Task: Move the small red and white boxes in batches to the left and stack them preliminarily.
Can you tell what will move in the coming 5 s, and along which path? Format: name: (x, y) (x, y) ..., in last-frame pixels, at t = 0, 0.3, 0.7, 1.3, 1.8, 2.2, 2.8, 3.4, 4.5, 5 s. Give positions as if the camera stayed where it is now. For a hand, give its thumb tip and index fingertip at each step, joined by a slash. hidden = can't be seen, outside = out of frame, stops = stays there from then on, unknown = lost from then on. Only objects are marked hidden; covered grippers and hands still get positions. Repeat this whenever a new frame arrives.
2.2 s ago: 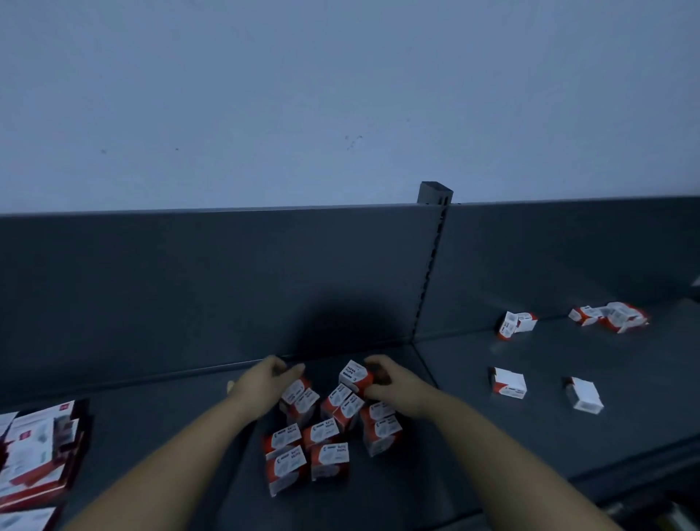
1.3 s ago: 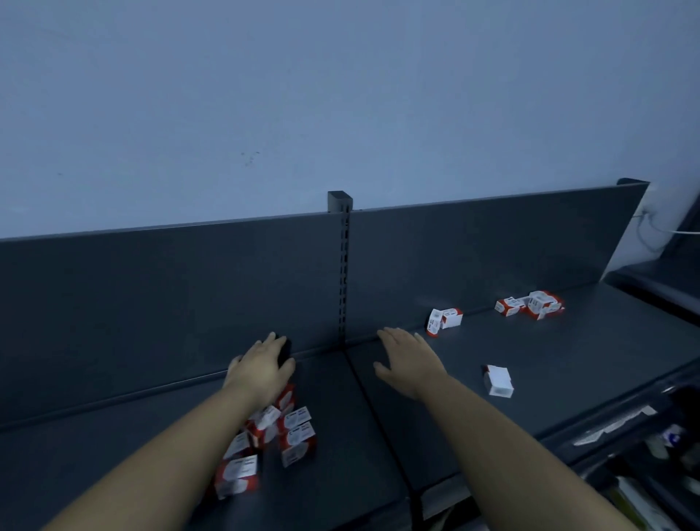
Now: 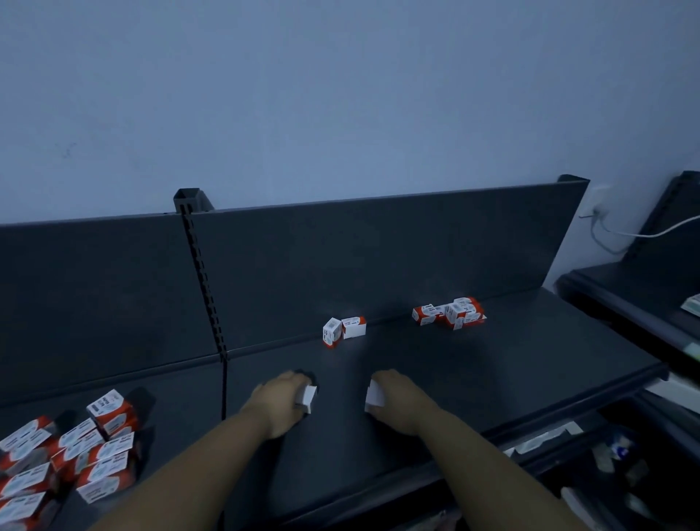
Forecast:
small red and white box: (306, 399) (318, 390) (353, 376) (355, 372) (355, 372) (355, 372) (355, 372) (361, 370) (361, 379) (304, 384)
small red and white box: (375, 396) (395, 382) (410, 362) (418, 363) (418, 363) (418, 363) (418, 363) (418, 363) (424, 368) (350, 357)
small red and white box: (332, 332) (332, 332) (332, 332) (332, 330) (336, 335) (336, 339) (356, 343) (361, 356) (359, 366) (297, 372)
small red and white box: (353, 327) (353, 327) (353, 327) (353, 327) (357, 328) (360, 328) (396, 326) (424, 345) (424, 353) (351, 342)
left hand: (306, 406)/(314, 378) (326, 397)/(321, 376) (363, 377)/(355, 359) (337, 334)/(328, 322) (327, 329)/(331, 322) (342, 343)/(334, 319) (371, 349)/(360, 340) (374, 374)/(363, 346) (369, 374)/(355, 348) (308, 390)/(297, 365)
right hand: (368, 411)/(373, 384) (388, 395)/(394, 361) (404, 368)/(410, 342) (382, 339)/(370, 314) (366, 335)/(356, 313) (360, 340)/(361, 323) (408, 330)/(400, 324) (446, 342)/(441, 341) (432, 367)/(412, 340) (350, 363)/(346, 338)

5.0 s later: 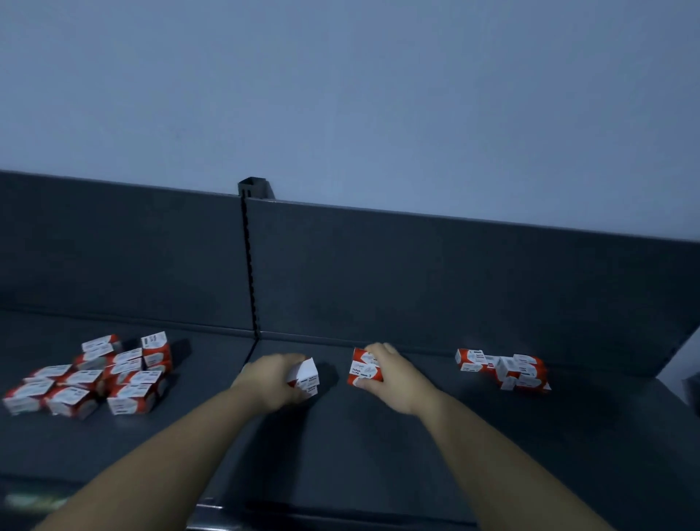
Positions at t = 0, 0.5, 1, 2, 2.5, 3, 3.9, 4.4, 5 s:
small red and white box: (307, 385) (183, 358) (104, 374) (49, 342) (66, 349) (60, 353) (60, 353) (60, 353) hidden
small red and white box: (363, 376) (251, 357) (183, 361) (123, 332) hidden hidden hidden hidden hidden
small red and white box: (304, 371) (179, 342) (101, 360) (54, 329) (79, 339) (73, 341) stops
small red and white box: (365, 360) (249, 341) (176, 344) (115, 316) (132, 334) stops
left hand: (306, 391)/(307, 364) (176, 362)/(193, 329) (96, 384)/(109, 357) (44, 345)/(63, 324) (75, 359)/(81, 341) (73, 315)/(90, 306) (145, 334)/(164, 303) (220, 379)/(231, 338) (286, 379)/(295, 340)
right hand: (356, 380)/(362, 354) (232, 359)/(249, 338) (156, 367)/(173, 344) (96, 325)/(125, 308) (118, 342)/(150, 333) (115, 321)/(154, 310) (208, 343)/(242, 318) (309, 405)/(332, 367) (358, 401)/(377, 364)

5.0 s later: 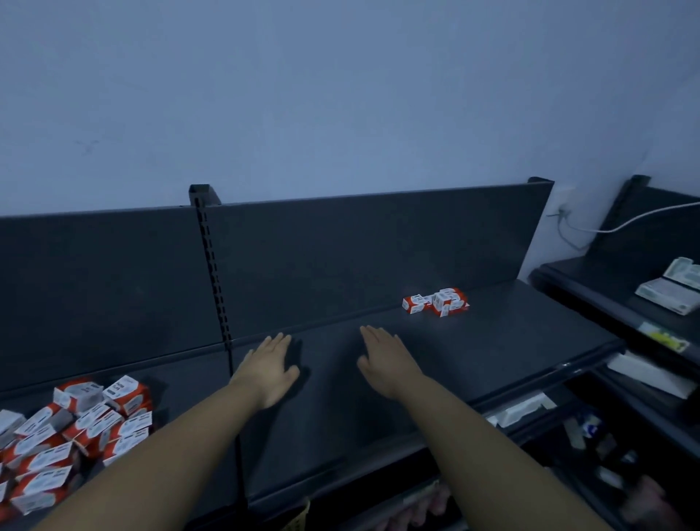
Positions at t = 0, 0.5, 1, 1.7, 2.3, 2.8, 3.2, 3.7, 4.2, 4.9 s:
small red and white box: hidden hidden (439, 300) (439, 300) (439, 300) (440, 303) (431, 310) (427, 312) (428, 303) (420, 297)
left hand: (297, 363)/(287, 330) (323, 358)/(316, 328) (384, 334)/(371, 311) (418, 326)/(401, 303) (442, 321)/(425, 294) (449, 306)/(436, 292) (442, 310)/(434, 294) (440, 315)/(429, 300) (443, 302)/(428, 294) (429, 296)/(420, 281)
right hand: (365, 354)/(365, 324) (383, 351)/(386, 324) (425, 331)/(420, 317) (449, 311)/(439, 299) (459, 314)/(449, 292) (458, 307)/(448, 296) (461, 306)/(453, 293) (462, 310)/(453, 294) stops

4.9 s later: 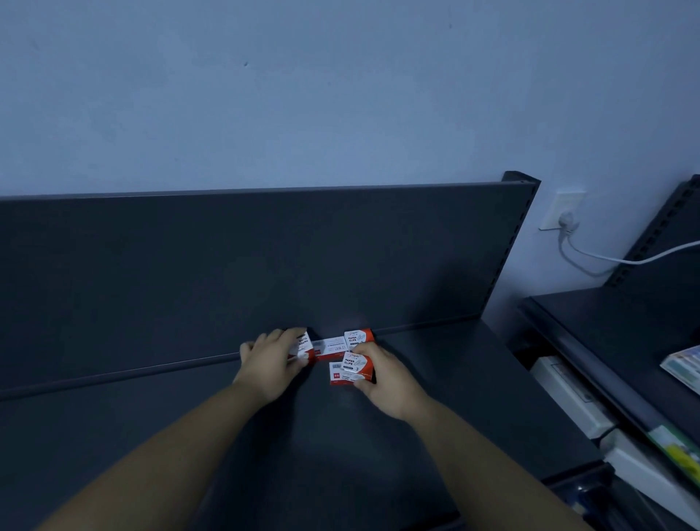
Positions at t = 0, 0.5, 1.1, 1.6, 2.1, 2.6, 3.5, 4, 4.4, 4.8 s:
small red and white box: (287, 351) (287, 351) (287, 351) (287, 351) hidden hidden hidden hidden hidden (263, 365)
small red and white box: (302, 345) (355, 330) (360, 339) (344, 345) (308, 340) (266, 359) (186, 406) (182, 392) (209, 397) (210, 394)
small red and white box: (358, 337) (358, 337) (366, 350) (352, 354) (322, 350) (281, 368) (211, 414) (207, 410) (219, 410) (219, 406)
small red and white box: (357, 365) (357, 375) (360, 380) (349, 387) (345, 371) (337, 375) (268, 364) (256, 363) (265, 357) (269, 350)
left hand: (304, 349)/(302, 322) (358, 342)/(358, 316) (361, 352)/(362, 321) (344, 355)/(345, 328) (318, 361)/(315, 333) (281, 380)/(272, 354) (192, 443)/(189, 397) (203, 403)/(174, 381) (221, 420)/(209, 386) (227, 418)/(214, 381)
right hand: (357, 380)/(353, 349) (361, 387)/(353, 360) (358, 394)/(356, 370) (349, 404)/(347, 376) (340, 386)/(342, 367) (331, 384)/(338, 367) (264, 372)/(269, 348) (252, 369)/(256, 344) (261, 362)/(266, 340) (267, 359)/(273, 332)

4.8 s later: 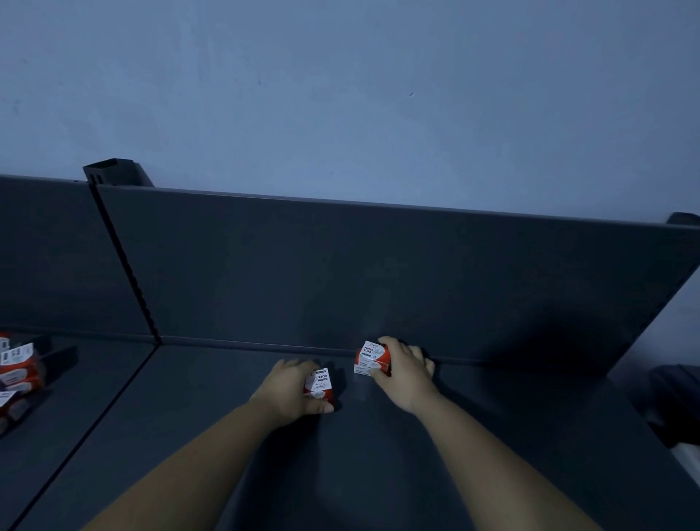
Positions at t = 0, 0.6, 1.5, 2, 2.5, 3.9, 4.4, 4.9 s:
small red and white box: (366, 368) (352, 372) (91, 390) outside outside hidden hidden hidden
small red and white box: (318, 382) (302, 385) (83, 362) (5, 365) outside outside stops
small red and white box: (324, 395) (305, 401) (56, 381) outside outside hidden hidden hidden
small red and white box: (374, 355) (359, 359) (136, 368) (29, 377) outside outside stops
left hand: (333, 409)/(322, 371) (304, 414)/(293, 386) (56, 393)/(37, 373) outside outside outside outside/(10, 290) (115, 362)/(142, 324)
right hand: (372, 363)/(379, 339) (358, 373)/(360, 348) (130, 389)/(140, 358) (18, 401)/(30, 366) outside/(5, 352) outside/(20, 300) (59, 349)/(107, 319) (209, 385)/(249, 350)

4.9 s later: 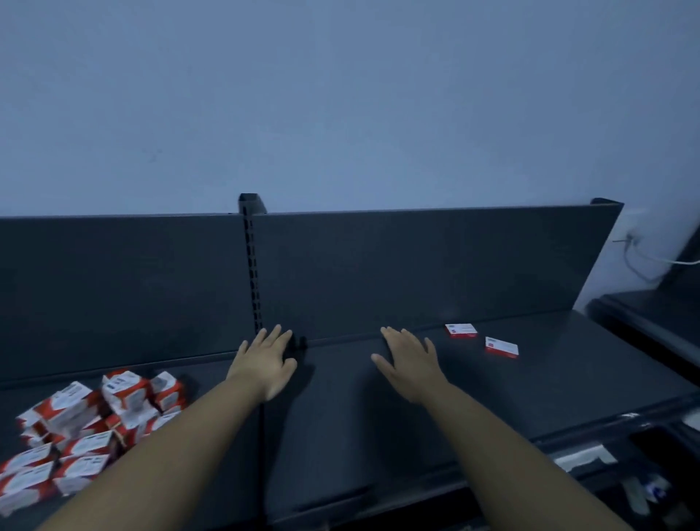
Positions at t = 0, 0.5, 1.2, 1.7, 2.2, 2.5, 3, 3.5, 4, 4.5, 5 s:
flat white box with red edge: (460, 330) (460, 330) (460, 330) (461, 331) (459, 332) (464, 335) (455, 332) (402, 346) (292, 364) (194, 385) (97, 393)
flat white box with red edge: (501, 347) (501, 347) (501, 347) (502, 346) (498, 348) (498, 349) (493, 336) (442, 338) (340, 355) (255, 367) (173, 368)
left hand: (289, 355)/(287, 326) (382, 345)/(377, 318) (442, 334)/(437, 310) (462, 336)/(457, 316) (466, 337)/(454, 321) (469, 338)/(457, 322) (463, 341)/(458, 328) (409, 360)/(399, 342) (292, 382)/(283, 361) (185, 411)/(183, 383) (85, 426)/(72, 402)
right hand: (376, 352)/(385, 325) (446, 346)/(447, 321) (505, 345)/(505, 325) (513, 340)/(506, 324) (506, 352)/(494, 338) (504, 351)/(494, 336) (495, 344)/(490, 325) (447, 349)/(442, 326) (344, 369)/(339, 339) (259, 384)/(252, 349) (177, 382)/(163, 349)

